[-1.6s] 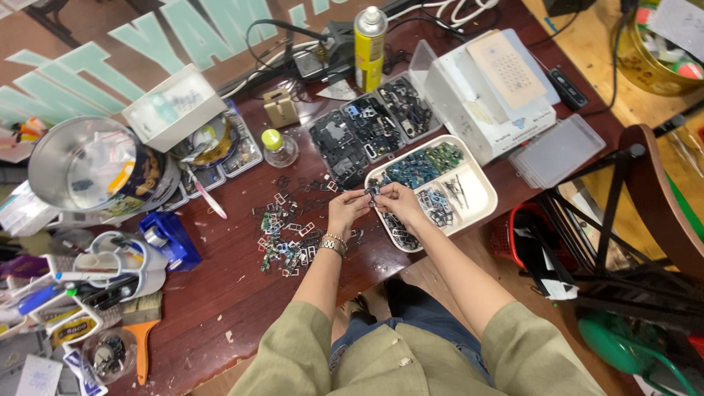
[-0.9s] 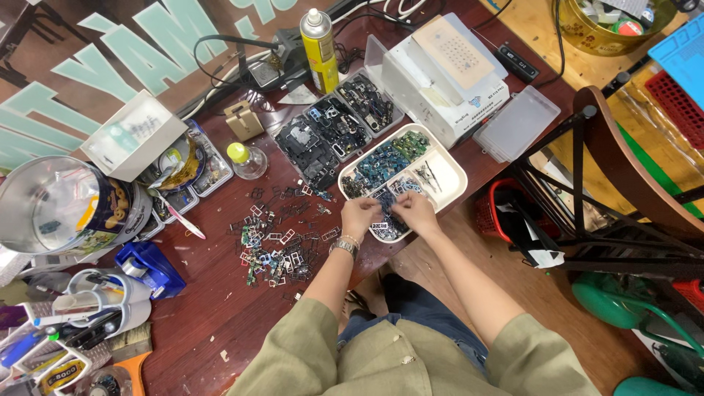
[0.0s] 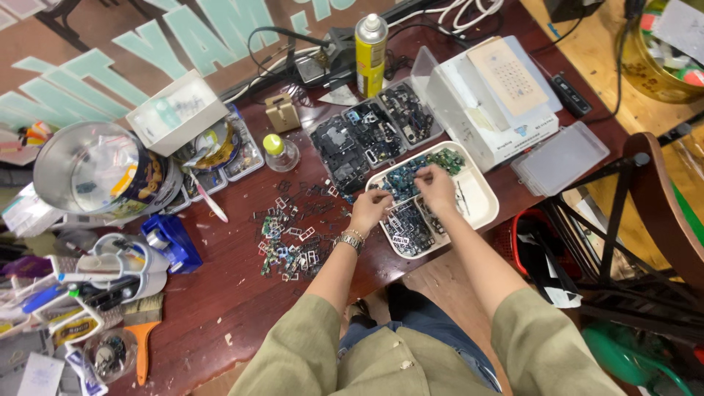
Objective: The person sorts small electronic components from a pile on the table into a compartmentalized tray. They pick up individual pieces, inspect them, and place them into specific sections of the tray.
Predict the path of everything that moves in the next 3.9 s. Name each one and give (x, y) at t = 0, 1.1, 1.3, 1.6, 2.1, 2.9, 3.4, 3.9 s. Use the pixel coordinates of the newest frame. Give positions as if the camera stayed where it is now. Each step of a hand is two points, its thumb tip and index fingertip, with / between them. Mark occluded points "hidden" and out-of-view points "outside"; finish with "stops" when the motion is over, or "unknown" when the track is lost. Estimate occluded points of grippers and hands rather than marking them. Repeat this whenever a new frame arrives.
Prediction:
white SIM card tray: hidden (299, 234) (301, 231) (301, 214) (338, 200) (411, 200) (391, 211) hidden
left hand: (390, 198)/(389, 196) (286, 238)/(283, 232) (286, 234)/(283, 229) (292, 223)/(291, 218) (337, 205)/(336, 205) (408, 200)/(407, 199) (378, 201)/(379, 201) (321, 206)/(318, 205)
right hand: (416, 179)/(419, 174) (309, 231)/(307, 223) (309, 229)/(311, 222) (306, 220)/(304, 215) (342, 210)/(343, 206) (421, 205)/(422, 198) (399, 218)/(394, 207) (352, 212)/(354, 206)

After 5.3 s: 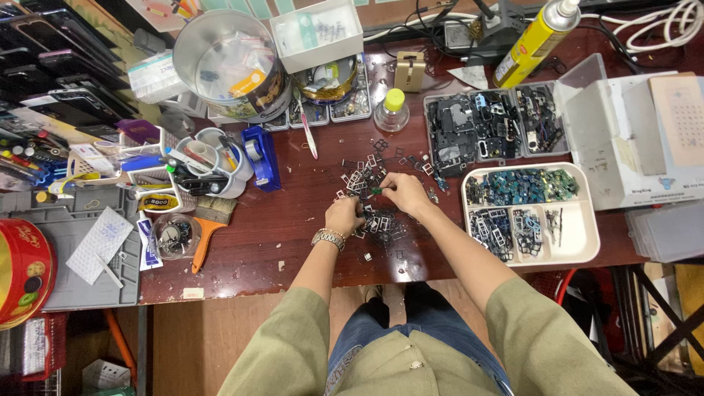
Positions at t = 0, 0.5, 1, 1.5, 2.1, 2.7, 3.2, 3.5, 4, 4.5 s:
small green circuit board: (376, 190) (379, 195) (426, 189) (535, 197) (546, 182) hidden hidden hidden hidden hidden
left hand: (363, 221)/(358, 213) (370, 196)/(368, 192) (415, 190)/(415, 188) (503, 195)/(505, 193) (514, 191)/(517, 186) (376, 184)/(374, 182) (343, 210)/(337, 205) (343, 210)/(337, 207) (353, 202)/(356, 193) (348, 209)/(347, 198)
right hand: (385, 192)/(385, 187) (388, 193)/(388, 191) (425, 196)/(425, 193) (527, 199)/(532, 197) (538, 185)/(553, 176) (409, 187)/(410, 180) (358, 197)/(354, 188) (363, 196)/(362, 189) (371, 190)/(370, 182) (380, 193)/(382, 189)

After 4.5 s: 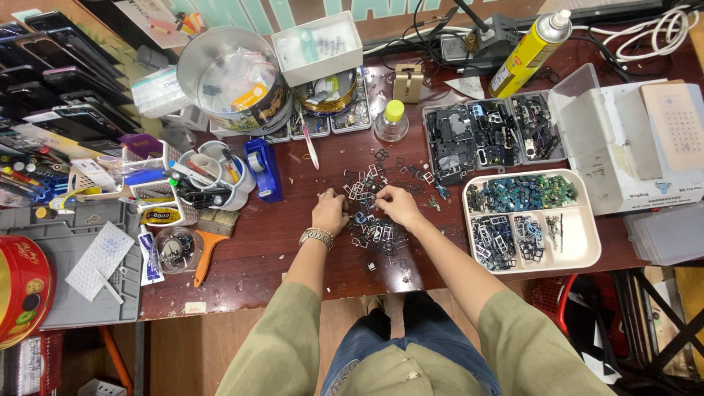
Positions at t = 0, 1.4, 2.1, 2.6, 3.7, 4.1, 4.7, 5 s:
small dark circuit piece: (373, 199) (481, 198) hidden hidden hidden hidden hidden hidden
small metal frame piece: hidden hidden hidden hidden (366, 177) (385, 172) (454, 184) (493, 198)
silver SIM card tray: hidden hidden hidden hidden hidden hidden (451, 182) (485, 193)
left hand: (345, 219)/(344, 209) (466, 196)/(465, 194) (357, 189)/(348, 185) (351, 192)/(347, 192) (345, 193)/(341, 188) (381, 177)/(380, 175) (453, 178)/(451, 178) (485, 189)/(482, 189)
right hand: (377, 203)/(379, 199) (483, 203)/(489, 194) (400, 192)/(398, 185) (374, 188)/(371, 181) (370, 177)/(370, 177) (389, 172)/(385, 171) (457, 184)/(457, 183) (500, 203)/(502, 198)

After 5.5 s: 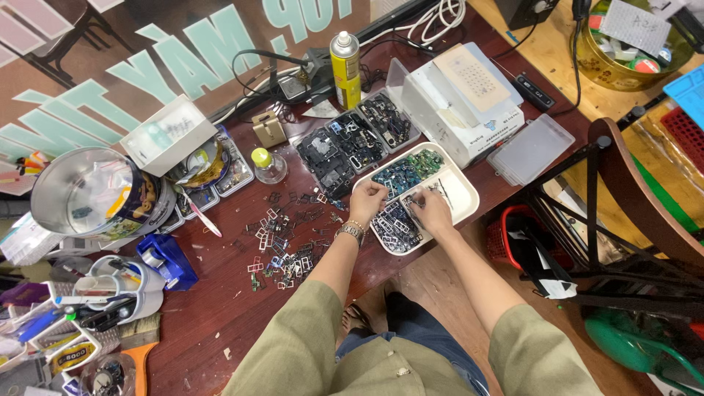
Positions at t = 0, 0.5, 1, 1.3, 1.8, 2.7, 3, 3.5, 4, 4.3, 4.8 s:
silver SIM card tray: (385, 192) (399, 170) (391, 192) hidden hidden hidden hidden hidden hidden hidden hidden
small black and silver component: hidden hidden hidden hidden hidden hidden hidden (306, 229) (309, 225) (343, 197) (363, 188)
left hand: (386, 190)/(385, 192) (385, 178)/(386, 178) (369, 181)/(372, 182) (352, 191)/(355, 191) (269, 237)/(267, 237) (280, 287)/(269, 280) (283, 267)/(276, 265) (284, 258)/(272, 255) (302, 230)/(298, 228) (335, 206)/(336, 204) (336, 204)/(337, 202)
right hand: (410, 208)/(414, 200) (402, 175)/(401, 169) (397, 198)/(396, 194) (374, 192)/(378, 188) (312, 229)/(307, 222) (290, 268)/(282, 258) (279, 261)/(275, 256) (307, 234)/(308, 233) (311, 225)/(308, 223) (344, 202)/(344, 198) (362, 193)/(361, 182)

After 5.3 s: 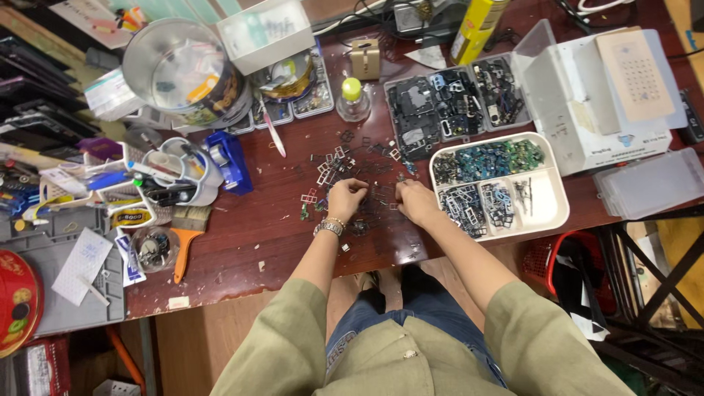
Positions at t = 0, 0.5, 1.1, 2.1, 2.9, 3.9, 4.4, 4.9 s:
left hand: (364, 190)/(364, 186) (377, 204)/(377, 193) (371, 191)/(372, 181) (469, 173)/(466, 170) (461, 182)/(461, 177) (494, 180)/(495, 175) (375, 185)/(376, 179) (380, 178)/(377, 177)
right hand: (400, 208)/(400, 197) (393, 206)/(399, 200) (403, 197)/(403, 188) (467, 181)/(467, 173) (473, 165)/(477, 166) (523, 178)/(525, 175) (400, 182)/(400, 176) (393, 178)/(397, 175)

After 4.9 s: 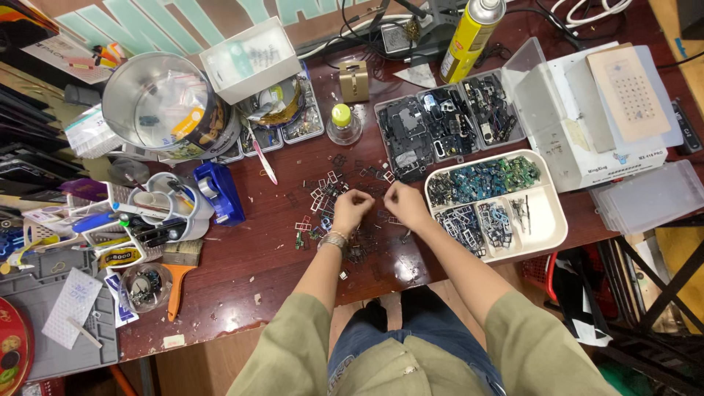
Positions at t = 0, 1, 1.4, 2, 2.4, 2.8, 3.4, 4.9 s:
thin black strip: (381, 198) (510, 194) (510, 192) hidden hidden hidden hidden hidden
small thin black part: hidden hidden hidden hidden hidden (389, 203) (427, 201) hidden
left hand: (372, 200)/(369, 199) (498, 210)/(501, 199) (495, 202)/(498, 198) (345, 205)/(344, 203) (353, 226)/(352, 222) (366, 240)/(366, 221) (422, 202)/(419, 200) (368, 164)/(361, 155)
right hand: (385, 200)/(389, 196) (512, 197)/(512, 195) (510, 196)/(513, 186) (391, 206)/(396, 192) (392, 204)/(394, 199) (389, 207)/(394, 202) (429, 207)/(436, 204) (410, 170)/(409, 162)

